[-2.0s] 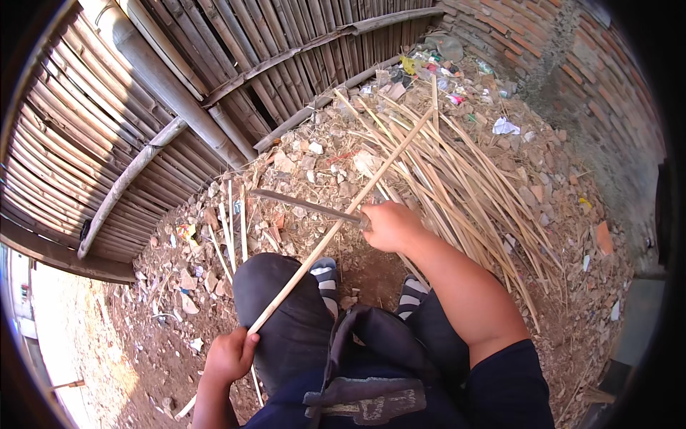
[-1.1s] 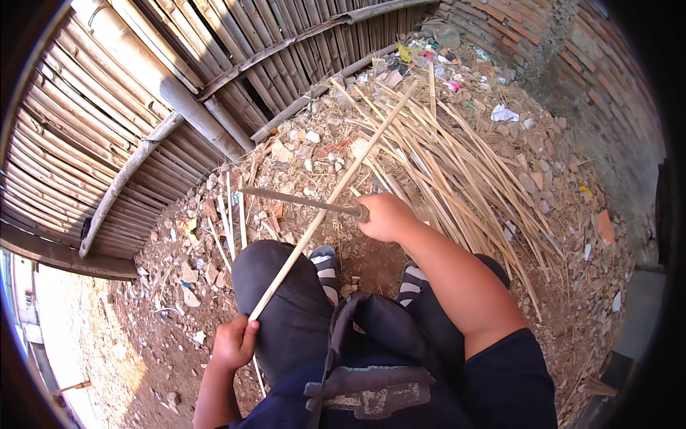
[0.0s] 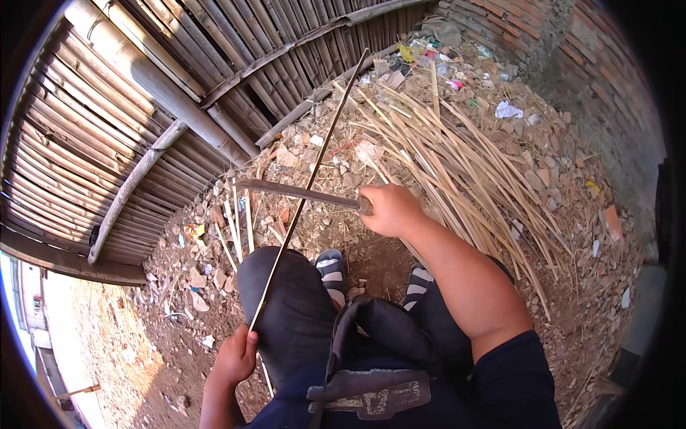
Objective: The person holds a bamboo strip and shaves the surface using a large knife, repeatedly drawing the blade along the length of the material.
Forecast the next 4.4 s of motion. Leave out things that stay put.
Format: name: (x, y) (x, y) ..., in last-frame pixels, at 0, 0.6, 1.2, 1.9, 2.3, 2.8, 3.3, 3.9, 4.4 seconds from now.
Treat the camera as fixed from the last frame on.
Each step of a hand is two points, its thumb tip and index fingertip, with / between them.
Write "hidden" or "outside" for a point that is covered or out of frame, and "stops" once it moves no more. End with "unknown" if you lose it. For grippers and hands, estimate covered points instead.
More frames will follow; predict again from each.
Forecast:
large knife with wooden handle: (315, 195) (315, 222) (301, 225) (311, 221) (323, 203) (338, 179) (309, 218) (332, 197) (334, 197)
long thin bamboo strip: (300, 207) (314, 216) (317, 225) (321, 227) (330, 227) (324, 221) (324, 222) (331, 221) (336, 224)
left hand: (255, 332)/(249, 340) (259, 332)/(251, 337) (262, 326)/(253, 331) stops
right hand: (363, 216)/(366, 202) (369, 231)/(366, 215) (355, 242)/(351, 229) (364, 230)/(364, 218) (374, 225)/(372, 212) (381, 209)/(382, 198) (367, 231)/(362, 220) (379, 226)/(376, 214) (383, 222)/(378, 205)

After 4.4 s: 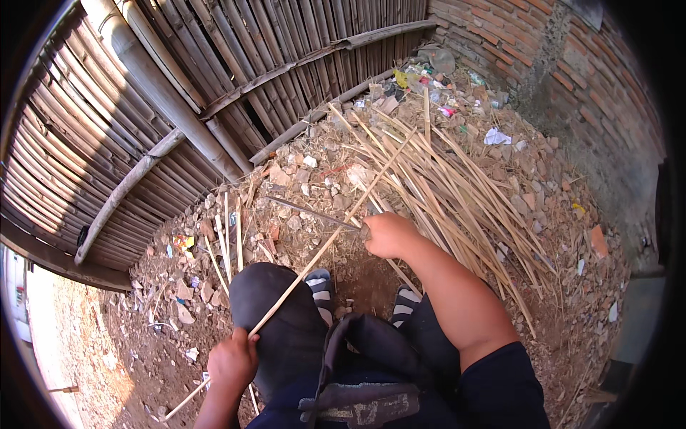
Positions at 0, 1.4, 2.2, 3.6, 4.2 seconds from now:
large knife with wooden handle: (326, 218) (326, 207) (313, 222) (327, 206) (304, 234)
right hand: (373, 244)/(368, 227) (367, 242)/(369, 230) (363, 246)/(364, 234) (373, 236)/(372, 224) (358, 249)/(355, 239)

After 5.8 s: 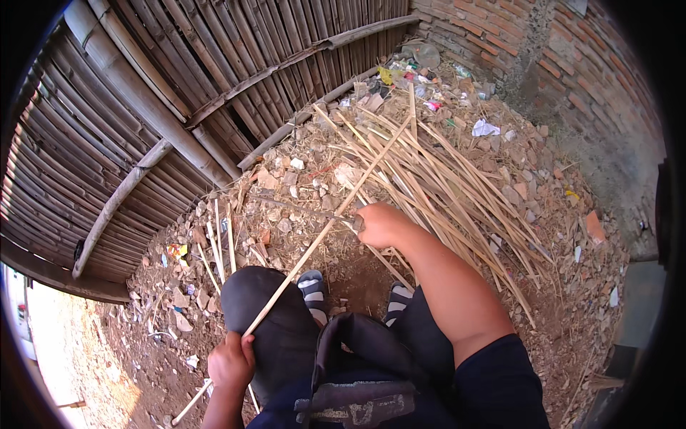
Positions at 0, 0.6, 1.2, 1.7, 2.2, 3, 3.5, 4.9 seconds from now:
large knife with wooden handle: (318, 212) (304, 237) (302, 232) (293, 261) (297, 230) (310, 211) (307, 222) (291, 234)
right hand: (365, 238)/(359, 229) (359, 248)/(354, 239) (355, 253)/(353, 239) (352, 261)/(348, 248) (353, 246)/(353, 238) (361, 238)/(356, 227) (361, 238)/(359, 228) (344, 246)/(343, 234)

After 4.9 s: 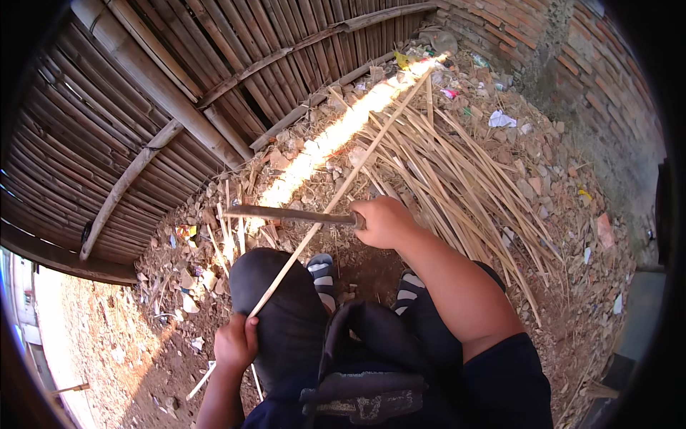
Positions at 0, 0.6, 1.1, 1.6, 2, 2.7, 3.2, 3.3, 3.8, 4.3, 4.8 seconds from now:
large knife with wooden handle: (305, 216) (308, 213) (310, 209) (311, 200) (305, 226) (307, 216) (308, 218) (320, 195) (302, 216) (319, 189) (313, 203)
long thin bamboo strip: (330, 208) (318, 203) (292, 201) (313, 218) (321, 216) (321, 222) (331, 222) (332, 221) (320, 218) stops
left hand: (253, 319)/(244, 328) (248, 320)/(241, 332) (252, 327)/(239, 332) (247, 340)/(246, 344) (250, 343)/(250, 350) (250, 343)/(246, 344) (253, 341)/(248, 341) (252, 338)/(247, 341) (248, 338)/(246, 348) stops
right hand: (360, 230)/(359, 218) (362, 229)/(362, 214) (364, 225)/(365, 210) (364, 222)/(370, 206) (364, 238)/(366, 222) (358, 240)/(358, 223) (366, 234)/(359, 216) (367, 223)/(364, 205) (362, 225)/(362, 214) (371, 217)/(370, 205) (371, 224)/(368, 211)

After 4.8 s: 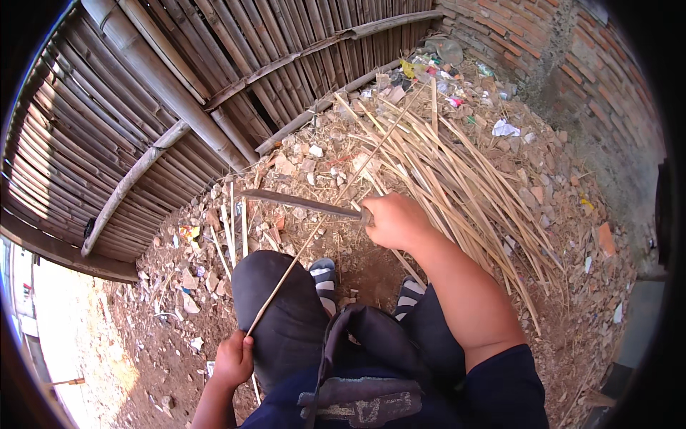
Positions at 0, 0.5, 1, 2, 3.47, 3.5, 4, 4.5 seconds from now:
large knife with wooden handle: (317, 206) (324, 192) (331, 192) (325, 189) (359, 158) (365, 157) (402, 127) (406, 135)
long thin bamboo strip: (323, 220) (329, 219) (338, 224) (324, 215) (337, 217) (337, 216) (357, 205) (353, 205)
left hand: (249, 338)/(244, 345) (253, 336)/(247, 342) (250, 337)/(247, 345) (248, 333)/(248, 345) (249, 332)/(244, 343) (249, 332)/(243, 343) (245, 341)/(239, 345) (243, 347)/(233, 336)
right hand: (373, 228)/(371, 216) (372, 222)/(374, 214) (377, 220)/(378, 210) (370, 221)/(372, 208) (387, 203)/(389, 196) (392, 197)/(395, 190) (390, 184)/(385, 178) (381, 174)/(377, 172)

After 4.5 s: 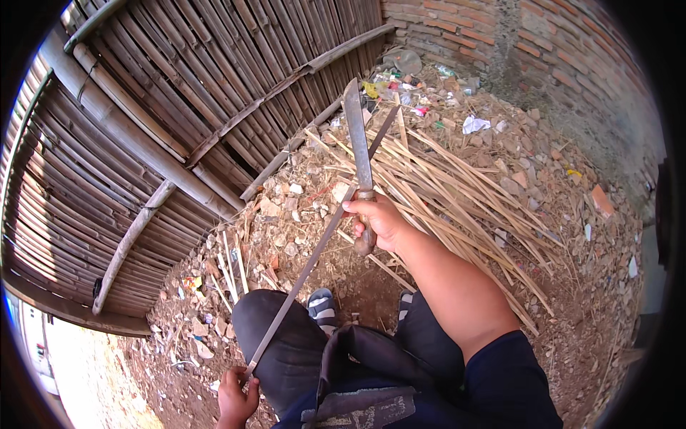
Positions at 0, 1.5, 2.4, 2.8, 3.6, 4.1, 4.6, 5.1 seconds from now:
large knife with wooden handle: (361, 161) (285, 268) (291, 248) (289, 236) (279, 269) (292, 233) (310, 217) (322, 190)
long thin bamboo strip: (327, 236) (315, 248) (308, 239) (303, 243) (300, 250) (299, 252) (306, 255) (314, 245)
left hand: (253, 381)/(243, 371) (250, 363)/(251, 374) (254, 359)/(251, 371) stops
right hand: (345, 203)/(342, 202) (334, 276)/(335, 263) (336, 260)/(336, 248) (338, 261)/(338, 251) (332, 276)/(327, 266) (336, 254)/(338, 243) (352, 241)/(353, 232) (357, 226)/(363, 212)

